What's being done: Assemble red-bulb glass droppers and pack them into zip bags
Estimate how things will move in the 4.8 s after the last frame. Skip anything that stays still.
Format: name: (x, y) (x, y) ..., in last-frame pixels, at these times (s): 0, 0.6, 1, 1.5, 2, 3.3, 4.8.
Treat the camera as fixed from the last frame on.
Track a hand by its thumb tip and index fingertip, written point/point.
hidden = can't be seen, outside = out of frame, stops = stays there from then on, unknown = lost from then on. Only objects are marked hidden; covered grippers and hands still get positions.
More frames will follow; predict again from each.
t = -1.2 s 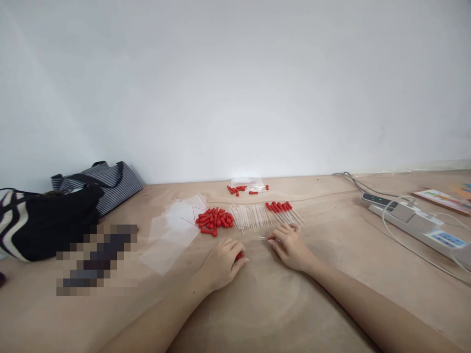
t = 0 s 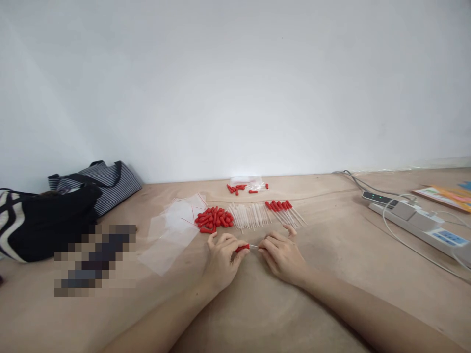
red rubber bulb: (242, 248) (241, 247) (244, 254) (246, 255) (240, 254) (268, 206) (270, 205)
glass dropper tube: (261, 248) (258, 250) (260, 254) (260, 256) (258, 253) (275, 218) (278, 218)
left hand: (247, 248)/(248, 249) (245, 247)/(247, 249) (249, 253)/(250, 258) (251, 254)/(251, 257) (246, 252)/(245, 255) (241, 251)/(244, 234) (223, 223)/(228, 224)
right hand: (264, 247)/(262, 252) (262, 251)/(260, 254) (266, 253)/(261, 258) (258, 253)/(258, 258) (262, 251)/(261, 255) (277, 211)/(276, 213) (273, 241)/(277, 244)

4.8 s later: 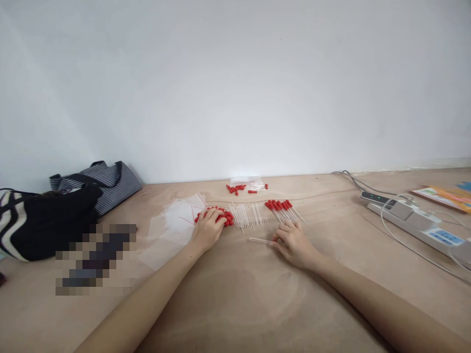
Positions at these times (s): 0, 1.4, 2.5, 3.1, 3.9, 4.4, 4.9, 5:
red rubber bulb: hidden (237, 247) (240, 253) (237, 250) (270, 206) hidden hidden hidden
glass dropper tube: (263, 241) (254, 247) (253, 252) (253, 250) (276, 217) hidden hidden hidden
left hand: (222, 223)/(227, 224) (239, 247)/(243, 249) (243, 253)/(244, 258) (243, 251)/(239, 252) (233, 246)/(236, 234) (234, 247)/(237, 239) (233, 245)/(234, 239) (228, 239)/(228, 232)
right hand: (273, 241)/(276, 244) (262, 249)/(255, 251) (256, 250)/(255, 256) (258, 250)/(257, 252) (272, 213)/(276, 224) (268, 213)/(268, 218) (268, 211)/(271, 216) (267, 210)/(270, 216)

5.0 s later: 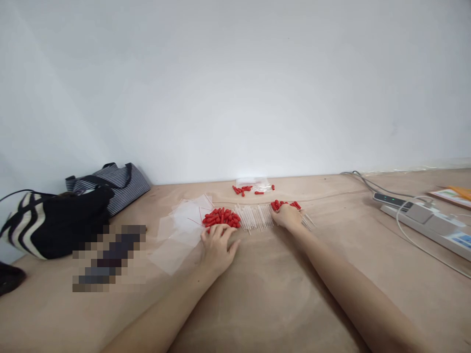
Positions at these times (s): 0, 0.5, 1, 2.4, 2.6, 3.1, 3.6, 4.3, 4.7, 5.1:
red rubber bulb: hidden hidden (246, 248) (249, 250) (249, 251) (250, 253) (248, 250) (249, 232) (285, 207) (284, 207)
glass dropper tube: hidden (268, 244) (268, 249) (263, 251) (262, 251) (262, 252) (264, 249) (267, 237) (292, 219) hidden
left hand: (236, 240)/(236, 233) (231, 226)/(230, 227) (247, 251)/(251, 246) (251, 250)/(253, 255) (251, 251)/(255, 256) (253, 251)/(256, 256) (253, 253)/(253, 250) (245, 242)/(245, 232) (237, 241)/(238, 237) (233, 236)/(233, 233)
right hand: (274, 211)/(278, 217) (273, 245)/(278, 248) (270, 251)/(266, 244) (270, 250)/(261, 252) (267, 250)/(263, 254) (263, 250)/(260, 256) (264, 246)/(263, 254) (273, 238)/(270, 240) (291, 215)/(293, 223) (287, 215)/(290, 220)

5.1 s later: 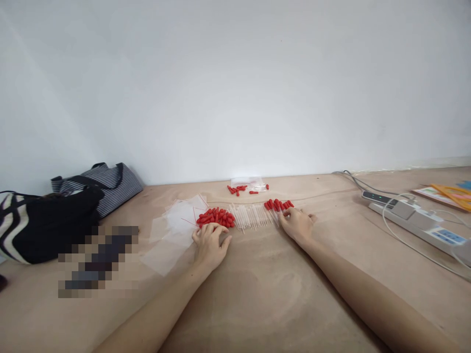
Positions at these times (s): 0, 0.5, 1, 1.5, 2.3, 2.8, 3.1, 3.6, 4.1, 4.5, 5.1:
red rubber bulb: hidden hidden hidden (234, 251) (239, 247) (239, 243) (237, 244) (239, 250) (240, 253) stops
glass dropper tube: hidden hidden hidden (263, 232) (258, 246) (256, 243) (255, 245) (255, 248) stops
left hand: (227, 236)/(227, 233) (232, 220)/(227, 223) (227, 220)/(225, 224) (228, 254)/(230, 247) (239, 247)/(243, 247) (239, 244)/(242, 246) (239, 246)/(242, 248) (241, 249)/(242, 254) (243, 251)/(244, 256) (244, 253)/(244, 256) (244, 255)/(245, 259)
right hand: (281, 214)/(284, 219) (271, 213)/(271, 218) (271, 215)/(271, 218) (270, 233)/(272, 235) (261, 245)/(260, 248) (262, 244)/(262, 248) (260, 247)/(253, 246) (261, 249)/(252, 249) (256, 249)/(255, 255) stops

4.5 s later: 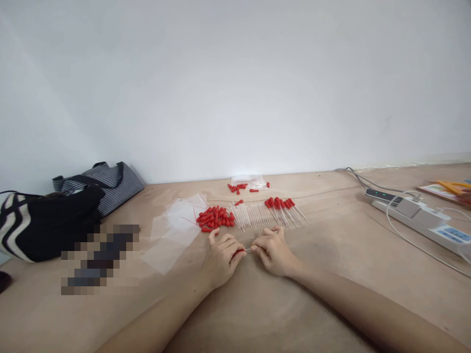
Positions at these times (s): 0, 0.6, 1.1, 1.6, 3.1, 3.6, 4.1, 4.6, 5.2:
red rubber bulb: (241, 252) (239, 253) (240, 240) (274, 203) hidden hidden hidden hidden hidden
glass dropper tube: (254, 249) (255, 251) (258, 239) (281, 215) hidden hidden hidden hidden hidden
red rubber bulb: (238, 202) (238, 202) (238, 202) (238, 202) (237, 213) (228, 245) (231, 246) (233, 240) (234, 241)
glass dropper tube: hidden hidden hidden hidden hidden (269, 216) (259, 243) (257, 241) (252, 242)
left hand: (244, 251)/(244, 254) (244, 254)/(245, 257) (240, 248)/(240, 240) (234, 245)/(235, 234) (237, 211)/(239, 206) (226, 256)/(230, 243) (233, 246)/(237, 245) (234, 241)/(237, 241) (237, 243)/(239, 243)
right hand: (255, 246)/(255, 255) (255, 247)/(254, 255) (265, 238)/(262, 240) (281, 213)/(281, 212) (268, 215)/(271, 219) (269, 216)/(271, 222) (272, 244)/(272, 242) (260, 240)/(259, 243) (256, 245)/(249, 244)

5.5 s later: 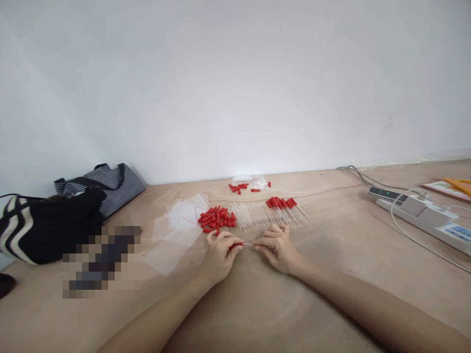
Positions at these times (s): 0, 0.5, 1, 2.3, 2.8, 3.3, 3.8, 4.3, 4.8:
red rubber bulb: (238, 245) (239, 248) (236, 247) (271, 205) hidden hidden hidden hidden hidden
glass dropper tube: (255, 245) (255, 247) (253, 244) (278, 217) hidden hidden hidden hidden hidden
red rubber bulb: hidden hidden hidden hidden (231, 218) (233, 219) (238, 253) (239, 243) (238, 241)
glass dropper tube: hidden hidden hidden hidden hidden hidden (265, 240) (263, 236) (255, 244)
left hand: (241, 246)/(244, 246) (244, 249)/(246, 251) (243, 248)/(245, 246) (230, 239)/(230, 234) (234, 220)/(230, 219) (234, 222)/(233, 224) (239, 256)/(243, 246) (240, 244)/(243, 245) (238, 243)/(241, 245)
right hand: (257, 246)/(251, 247) (257, 245)/(255, 251) (253, 243)/(252, 252) (273, 211)/(274, 215) (270, 211)/(272, 214) (271, 215)/(273, 217) (269, 242)/(268, 236) (268, 237)/(266, 240) (261, 244)/(254, 245)

